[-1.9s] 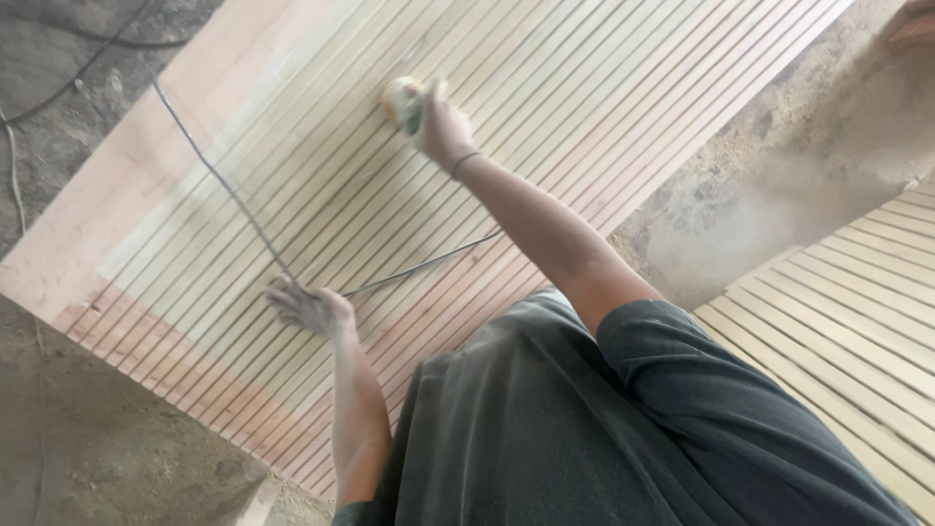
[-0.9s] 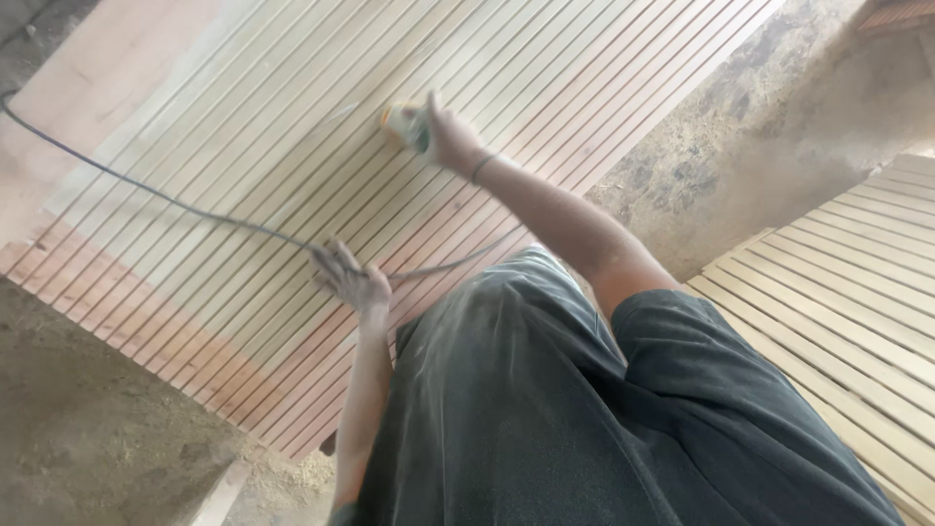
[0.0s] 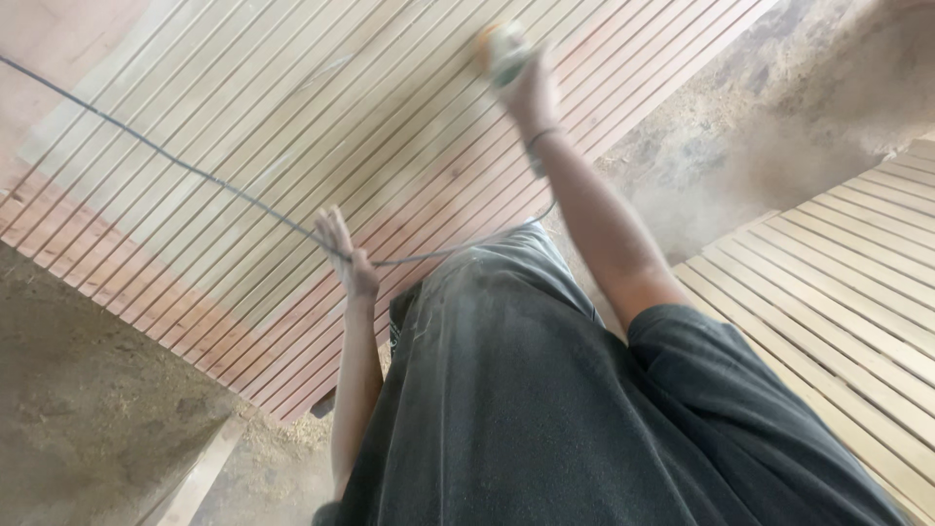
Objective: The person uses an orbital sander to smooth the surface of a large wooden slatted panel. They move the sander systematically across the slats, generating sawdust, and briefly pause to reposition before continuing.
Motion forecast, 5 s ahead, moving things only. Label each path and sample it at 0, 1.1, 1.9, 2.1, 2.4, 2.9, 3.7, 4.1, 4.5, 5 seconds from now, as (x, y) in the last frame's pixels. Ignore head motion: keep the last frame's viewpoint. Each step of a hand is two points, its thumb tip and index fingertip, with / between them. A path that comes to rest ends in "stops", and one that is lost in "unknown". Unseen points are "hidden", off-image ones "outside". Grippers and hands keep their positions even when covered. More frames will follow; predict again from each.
green corded disc sander: (508, 61) (561, 66) (523, 137) (423, 241) (359, 312) (499, 215) (710, 14) (495, 130) (318, 286) (315, 221)
gray power cord: (292, 225) (356, 165) (336, 239) (292, 299) (266, 346) (362, 251) (456, 89) (317, 221) (235, 333) (222, 304)
left hand: (362, 251)/(334, 208) (439, 189)/(404, 156) (391, 265)/(363, 239) (335, 313)/(306, 297) (295, 359)/(263, 337) (410, 271)/(392, 242) (511, 152)/(496, 105) (358, 237)/(323, 214) (241, 336)/(209, 331) (243, 305)/(211, 303)
right hand: (496, 69)/(530, 45) (557, 83)/(575, 43) (509, 146)/(535, 122) (424, 254)/(433, 218) (368, 327)/(369, 291) (496, 232)/(511, 196) (685, 23)/(725, 7) (480, 145)/(511, 111) (323, 300)/(323, 264) (320, 236)/(317, 194)

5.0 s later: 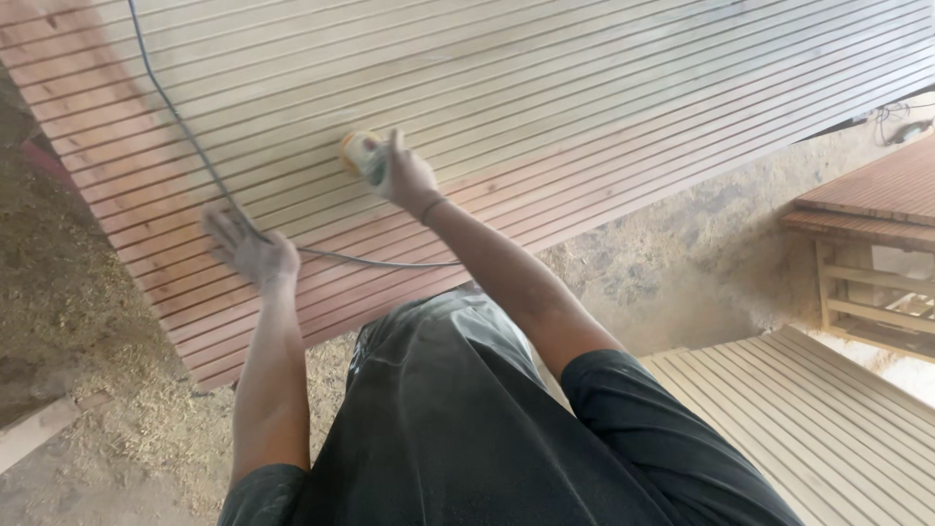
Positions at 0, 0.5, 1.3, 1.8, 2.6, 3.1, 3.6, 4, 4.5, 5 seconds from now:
green corded disc sander: (371, 161) (595, 73) (445, 64) (322, 86) (715, 7) (687, 61) (647, 74) (631, 43) outside (446, 24)
gray power cord: (234, 202) (410, 96) (296, 125) (203, 125) (500, 123) (511, 161) (489, 173) (491, 149) (528, 83) (562, 29)
left hand: (259, 210)/(219, 198) (448, 136)/(433, 86) (311, 139)/(276, 100) (211, 108)/(172, 105) (511, 131)/(487, 96) (501, 137)/(503, 115) (465, 152)/(464, 134) (452, 136)/(455, 114) (535, 90)/(550, 91) (607, 71)/(616, 76)
right hand: (368, 176)/(386, 136) (578, 85)/(613, 62) (435, 79)/(467, 43) (331, 107)/(347, 62) outside (686, 44)/(664, 49) (654, 79)/(630, 83) (621, 61)/(632, 32) (548, 9)/outside (476, 33)/outside

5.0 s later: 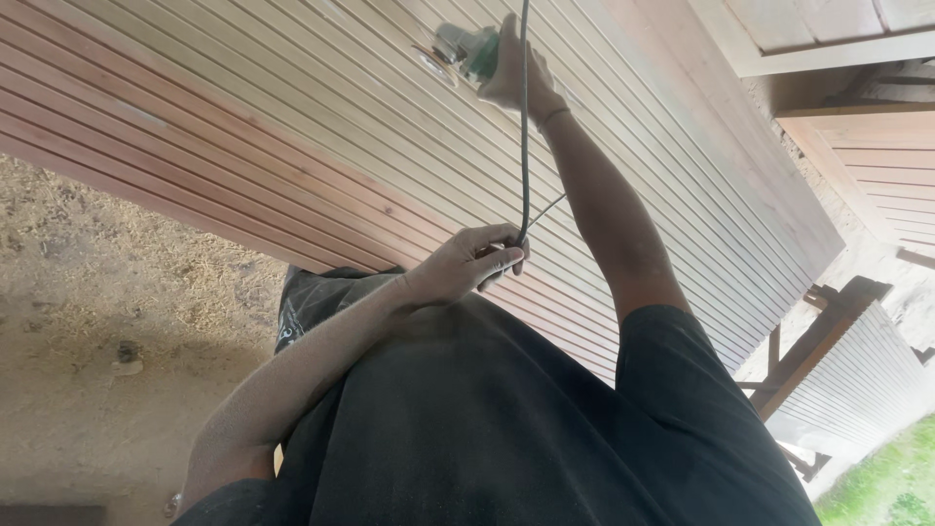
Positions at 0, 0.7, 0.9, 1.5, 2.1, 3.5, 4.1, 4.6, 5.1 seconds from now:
green corded disc sander: (475, 56) (455, 49) (473, 56) (566, 139) (651, 213) (497, 364) (585, 382) (656, 404) (608, 341)
gray power cord: (524, 183) (506, 176) (512, 183) (588, 247) (605, 297) (452, 231) (531, 289) (576, 308) (565, 269)
left hand: (519, 253)/(522, 262) (504, 249)/(507, 256) (508, 251)/(512, 257) (586, 291)/(585, 291) (614, 334)/(601, 345) (402, 304)/(444, 292) (513, 336)/(538, 312) (551, 352)/(582, 335) (545, 312)/(560, 285)
right hand: (488, 92)/(510, 21) (467, 80)/(489, 7) (489, 90)/(507, 16) (577, 173)/(596, 108) (645, 236)/(661, 202) (483, 368)/(504, 371) (569, 388)/(589, 391) (658, 401)/(660, 409) (601, 343)/(619, 350)

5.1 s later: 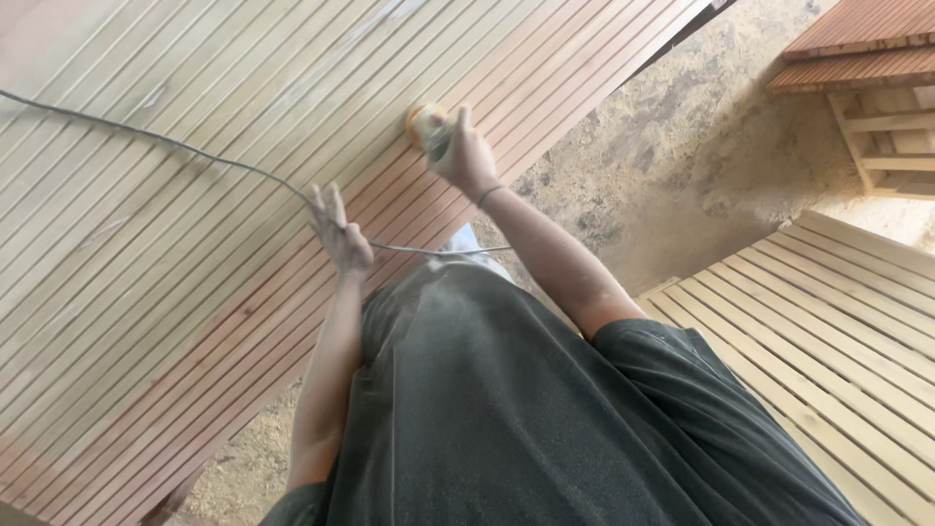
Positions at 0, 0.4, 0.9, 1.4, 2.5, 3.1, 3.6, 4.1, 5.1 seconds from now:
green corded disc sander: (434, 134) (323, 210) (455, 70) outside (409, 134) (591, 2) outside (446, 147) (495, 56)
gray power cord: (292, 190) (216, 247) (296, 185) (384, 90) (290, 112) (378, 98) (389, 99) (274, 140) (360, 119)
left hand: (350, 221)/(329, 188) (295, 282)/(263, 257) (353, 197)/(317, 169) (444, 113)/(419, 66) (375, 163)/(344, 118) (465, 145)/(455, 96) (455, 158)/(451, 108) (389, 216)/(354, 178) (437, 169)/(412, 124)
right hand: (433, 145)/(457, 118) (329, 228)/(338, 183) (455, 88)/(481, 38) outside (414, 156)/(417, 110) (586, 26)/outside (619, 0)/outside (450, 166)/(464, 129) unknown

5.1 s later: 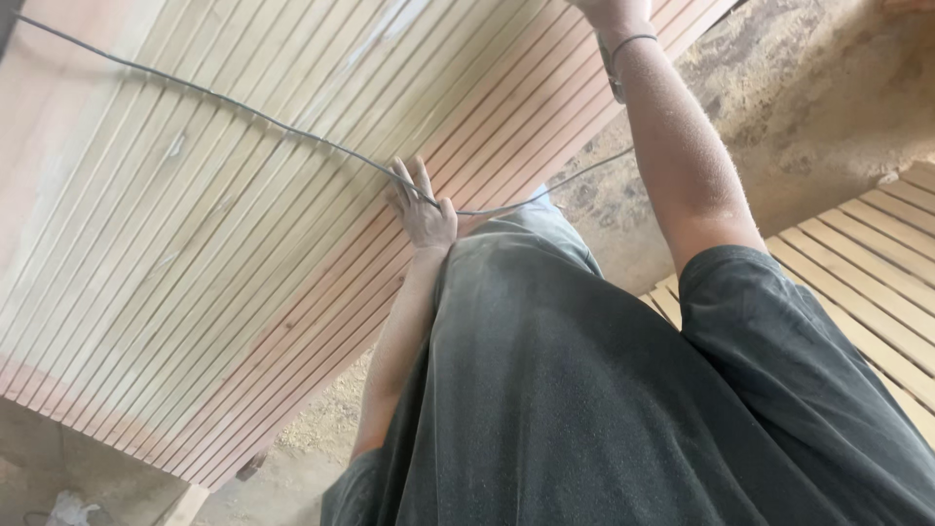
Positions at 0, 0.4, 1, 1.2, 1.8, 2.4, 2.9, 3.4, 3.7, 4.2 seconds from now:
green corded disc sander: (495, 78) (518, 29) (348, 194) (352, 187) (511, 11) outside (364, 159) (374, 146) (473, 14) outside
gray power cord: (358, 156) (341, 182) (255, 221) (249, 225) (323, 158) (339, 133) (245, 223) (278, 221) (307, 171) (329, 149)
left hand: (441, 198)/(412, 154) (407, 225)/(375, 187) (345, 283)/(306, 263) (347, 280)/(303, 268) (404, 192)/(368, 149) (403, 170)/(381, 122) (311, 239)/(266, 232) (326, 243)/(289, 235) (380, 201)/(342, 173) (391, 174)/(358, 131)

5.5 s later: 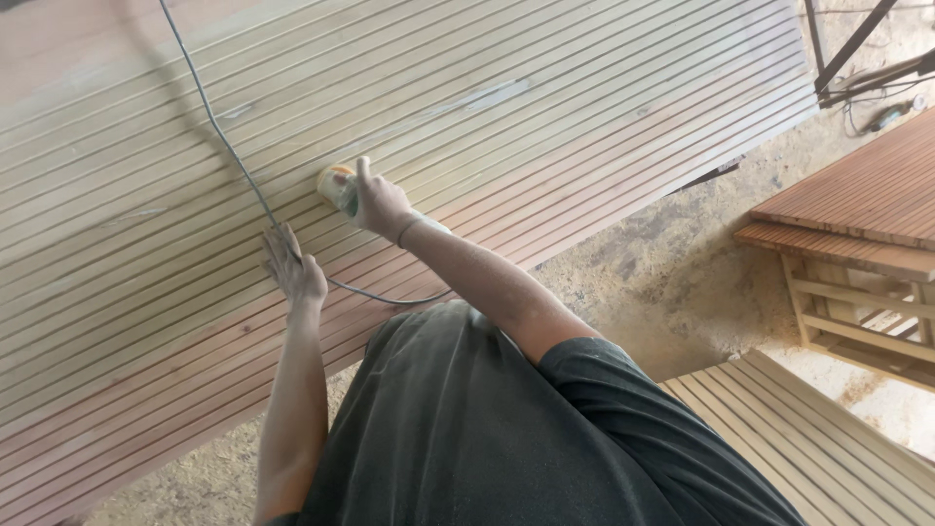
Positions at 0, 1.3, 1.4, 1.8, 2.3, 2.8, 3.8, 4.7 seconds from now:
green corded disc sander: (345, 191) (293, 190) (270, 204) (347, 160) (495, 97) (578, 64) (389, 118) (586, 51)
gray power cord: (270, 216) (196, 259) (183, 265) (240, 206) (351, 139) (425, 127) (295, 142) (455, 92)
left hand: (304, 252)/(279, 220) (220, 266)/(225, 231) (205, 264)/(215, 230) (257, 219)/(255, 188) (375, 158)/(361, 118) (444, 132)/(442, 98) (314, 161)/(287, 127) (475, 109)/(471, 62)
right hand: (345, 208)/(362, 164) (298, 210)/(314, 165) (275, 224)/(286, 179) (351, 178)/(370, 132) (486, 115)/(520, 81) (560, 78)/(598, 54) (389, 136)/(407, 100) (572, 66)/(606, 42)

